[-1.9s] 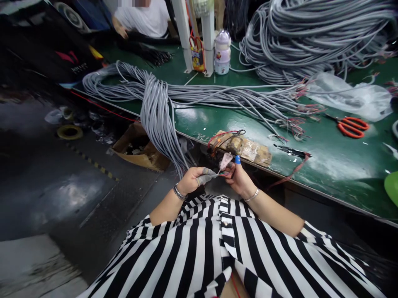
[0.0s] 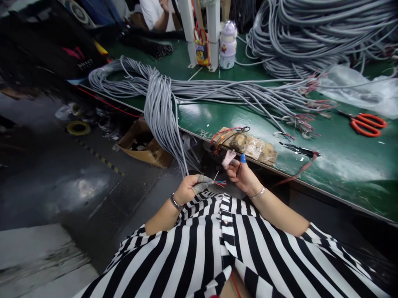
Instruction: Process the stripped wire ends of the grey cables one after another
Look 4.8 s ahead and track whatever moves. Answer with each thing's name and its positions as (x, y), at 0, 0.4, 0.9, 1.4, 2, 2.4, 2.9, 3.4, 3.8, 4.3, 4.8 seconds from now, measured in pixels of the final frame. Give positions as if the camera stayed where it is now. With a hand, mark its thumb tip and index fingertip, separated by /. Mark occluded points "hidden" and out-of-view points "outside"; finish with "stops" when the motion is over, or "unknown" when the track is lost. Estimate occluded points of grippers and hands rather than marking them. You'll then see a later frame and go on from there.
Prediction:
grey cable with stripped ends: hidden hidden (211, 99) (216, 102) (194, 164) (178, 171) (180, 175) (181, 176) (185, 173) (181, 169) (182, 174)
left hand: (208, 184)/(211, 182) (209, 181)/(211, 177) (215, 104)/(214, 90) (214, 103)/(211, 101) (236, 203)/(241, 199) (200, 188)/(201, 192) (206, 193)/(203, 195) (208, 192)/(204, 195) (208, 181)/(208, 184) (198, 179)/(200, 182) (205, 191)/(208, 198)
right hand: (242, 152)/(229, 163) (247, 159)/(240, 166) (263, 145)/(254, 147) (262, 145)/(254, 149) (253, 158)/(249, 156) (214, 190)/(211, 179) (213, 184)/(210, 163) (213, 180)/(219, 183) (217, 179)/(218, 181) (215, 176)/(209, 171) (218, 196)/(221, 200)

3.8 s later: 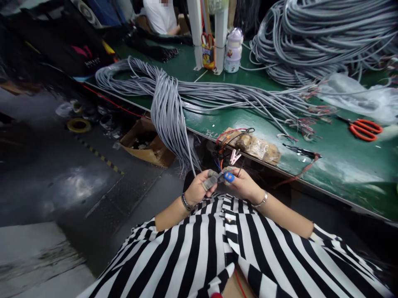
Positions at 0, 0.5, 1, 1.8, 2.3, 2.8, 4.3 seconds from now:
grey cable with stripped ends: (193, 170) (189, 166) (190, 171) (187, 163) stops
left hand: (216, 178)/(215, 181) (205, 176)/(207, 179) (213, 187)/(214, 195) (224, 167)/(225, 166) (227, 168)/(227, 167) (223, 173)/(224, 172) (226, 183)/(227, 181)
right hand: (226, 175)/(225, 179) (223, 173)/(216, 169) (226, 192)/(228, 197) (240, 153)/(235, 163) (240, 149)/(233, 160) (245, 152)/(235, 164) (242, 170)/(239, 184)

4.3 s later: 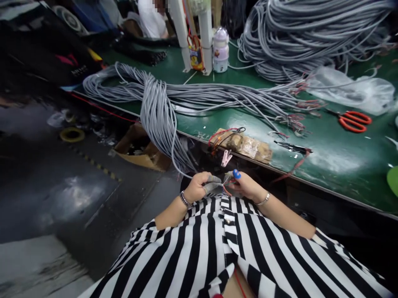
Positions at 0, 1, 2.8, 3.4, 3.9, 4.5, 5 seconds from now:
grey cable with stripped ends: (180, 171) (194, 166) hidden hidden hidden hidden hidden
grey cable with stripped ends: hidden hidden (181, 170) (178, 176) (167, 175) (173, 177) (171, 171)
left hand: (219, 186)/(220, 183) (202, 151)/(205, 147) (204, 184)/(206, 189) (209, 196)/(206, 197) (212, 179)/(210, 182) (205, 181)/(206, 187) (185, 177)/(192, 179)
right hand: (234, 171)/(233, 185) (266, 146)/(274, 154) (274, 152)/(269, 152) (213, 170)/(220, 172) (206, 179)/(212, 170) (206, 175)/(209, 175) (202, 188)/(200, 183)

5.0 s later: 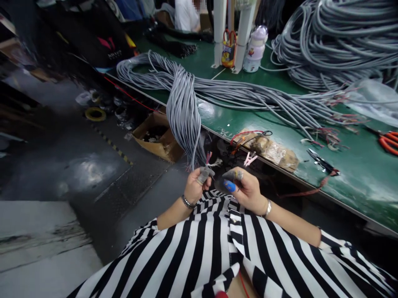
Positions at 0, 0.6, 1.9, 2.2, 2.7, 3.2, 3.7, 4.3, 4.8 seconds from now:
grey cable with stripped ends: (193, 161) (201, 166) (186, 164) (191, 164) (198, 163) (195, 163) (192, 157) (195, 157) (194, 160)
left hand: (207, 169)/(210, 173) (223, 194)/(222, 200) (228, 190)/(227, 191) (225, 191)/(225, 191) (215, 183)/(217, 183) (229, 195)/(231, 194) (236, 170)/(239, 167) (240, 168)/(241, 168) (233, 180)/(236, 178)
right hand: (225, 183)/(223, 178) (235, 192)/(234, 194) (240, 190)/(232, 188) (238, 185)/(232, 181) (236, 190)/(235, 170) (239, 181)/(241, 190) (258, 152)/(248, 162) (256, 151)/(249, 161) (260, 157)/(248, 166)

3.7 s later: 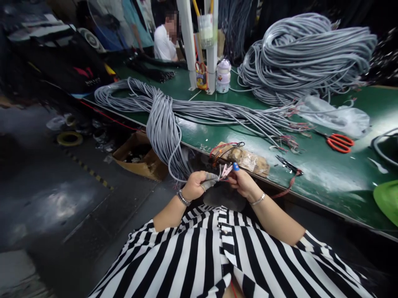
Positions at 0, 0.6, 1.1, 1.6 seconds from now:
left hand: (215, 183)/(218, 179) (220, 180)/(221, 180) (214, 193)/(216, 190) (214, 190)/(215, 186)

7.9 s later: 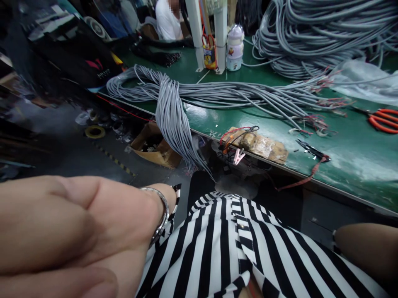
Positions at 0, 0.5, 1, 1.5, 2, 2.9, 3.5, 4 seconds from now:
grey cable with stripped ends: hidden hidden hidden (234, 105) (230, 62) (189, 168) (188, 176) (188, 172)

